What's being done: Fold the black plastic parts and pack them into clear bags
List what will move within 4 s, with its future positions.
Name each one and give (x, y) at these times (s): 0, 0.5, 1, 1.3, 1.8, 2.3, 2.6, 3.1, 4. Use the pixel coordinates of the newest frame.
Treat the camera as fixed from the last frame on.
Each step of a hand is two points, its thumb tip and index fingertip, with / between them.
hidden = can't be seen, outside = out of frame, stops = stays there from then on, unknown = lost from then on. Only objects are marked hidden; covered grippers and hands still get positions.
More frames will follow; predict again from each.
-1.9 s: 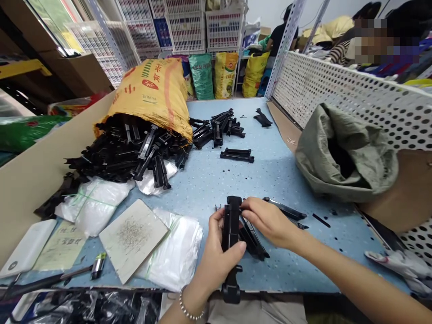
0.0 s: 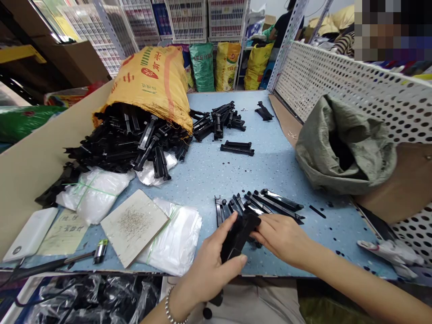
black plastic folding part: (236, 243) (230, 243) (226, 239) (216, 228) (208, 224) (232, 226) (219, 231) (192, 227) (183, 219)
left hand: (243, 258)/(235, 215) (238, 247)/(229, 214) (234, 233)/(219, 208) (220, 215)/(212, 202) (209, 214)/(207, 205) unknown
right hand: (252, 233)/(257, 237) (248, 218)/(249, 239) (240, 210)/(238, 230) (227, 264)/(230, 258) (273, 208)/(278, 204) (236, 251)/(233, 230) (225, 248)/(222, 245) (198, 239)/(193, 237) (187, 227)/(185, 229)

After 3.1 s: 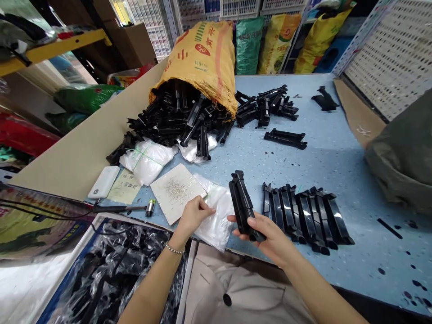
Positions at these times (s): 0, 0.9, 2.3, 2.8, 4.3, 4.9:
black plastic folding part: (244, 205) (231, 196) (243, 207) (239, 207) (234, 238) (250, 237)
left hand: (216, 211)/(204, 211) (213, 213)/(209, 208) (218, 217)/(212, 218) (222, 218)/(216, 215) (204, 218)/(216, 212) (204, 224)/(210, 198)
right hand: (245, 218)/(236, 216) (230, 205)/(227, 207) (242, 218)/(235, 217) (240, 219)/(235, 218) (249, 244)/(238, 258) (260, 236)/(239, 254)

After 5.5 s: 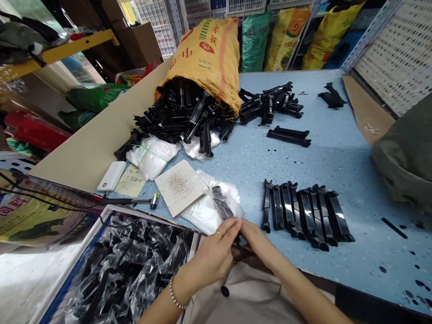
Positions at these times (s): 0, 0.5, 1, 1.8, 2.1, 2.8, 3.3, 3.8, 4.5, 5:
black plastic folding part: (271, 205) (271, 205) (258, 210) (238, 196) (235, 192) (253, 196) (241, 195) (239, 197) (229, 204) hidden
clear plastic bag: hidden hidden hidden (216, 213) (217, 212) (222, 211) (219, 211) (219, 212) (230, 201) hidden
right hand: (236, 221)/(229, 230) (259, 219)/(253, 210) (269, 216)/(268, 200) (239, 205)/(232, 204) (236, 201)/(231, 200) (253, 205)/(247, 205) (243, 203)/(238, 202) (240, 205)/(235, 203) (235, 225)/(235, 227) (240, 233)/(234, 226)

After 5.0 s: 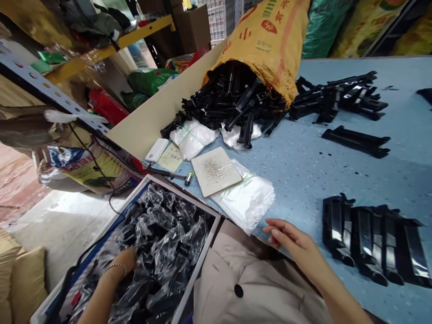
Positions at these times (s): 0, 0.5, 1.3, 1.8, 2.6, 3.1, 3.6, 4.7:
black plastic folding part: (337, 229) (340, 227) (288, 194) (273, 189) (270, 207) (156, 235) hidden hidden
black plastic folding part: (370, 243) (370, 243) (370, 243) (370, 243) (370, 243) (370, 243) (335, 236) (281, 191)
clear plastic bag: hidden hidden (248, 204) (245, 207) (256, 198) (148, 224) hidden hidden
right hand: (272, 231)/(264, 222) (339, 220)/(320, 207) (283, 204)/(269, 198) (270, 198)/(258, 198) (264, 217)/(258, 223) (294, 233)/(280, 219) (358, 223)/(333, 214) (278, 205)/(268, 204)

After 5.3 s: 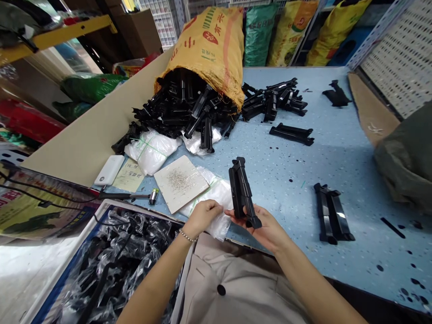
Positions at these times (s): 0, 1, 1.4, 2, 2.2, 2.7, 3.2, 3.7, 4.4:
black plastic folding part: (243, 193) (240, 191) (234, 223) (226, 218) (150, 268) hidden hidden hidden hidden
black plastic folding part: (333, 213) (333, 213) (333, 213) (333, 213) (333, 213) (329, 212) (288, 211) (232, 193) (231, 232)
clear plastic bag: (218, 213) (215, 209) (217, 209) (224, 208) (146, 245) hidden hidden hidden hidden
left hand: (223, 210)/(220, 216) (201, 207)/(208, 210) (203, 209)/(211, 191) (234, 261)/(248, 239) (156, 273)/(165, 266) (204, 229)/(203, 229) (222, 212)/(216, 217) (220, 213)/(216, 215) (203, 214)/(214, 196)
right hand: (245, 207)/(237, 210) (240, 204)/(235, 205) (244, 236)/(237, 246) (229, 241)/(224, 240) (265, 234)/(255, 221) (332, 222)/(334, 221) (291, 219)/(288, 213) (239, 202)/(235, 202) (240, 237)/(230, 242)

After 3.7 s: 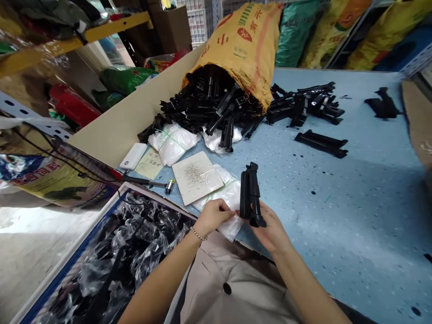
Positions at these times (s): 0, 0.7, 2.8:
black plastic folding part: (251, 194) (245, 233) hidden
black plastic folding part: (321, 143) (321, 143) (308, 157)
clear plastic bag: (231, 214) (229, 205) hidden
left hand: (232, 213)/(228, 214) (216, 211)/(229, 196) (268, 188)/(261, 174)
right hand: (255, 205)/(250, 204) (251, 241)/(240, 244) (306, 161)/(305, 157)

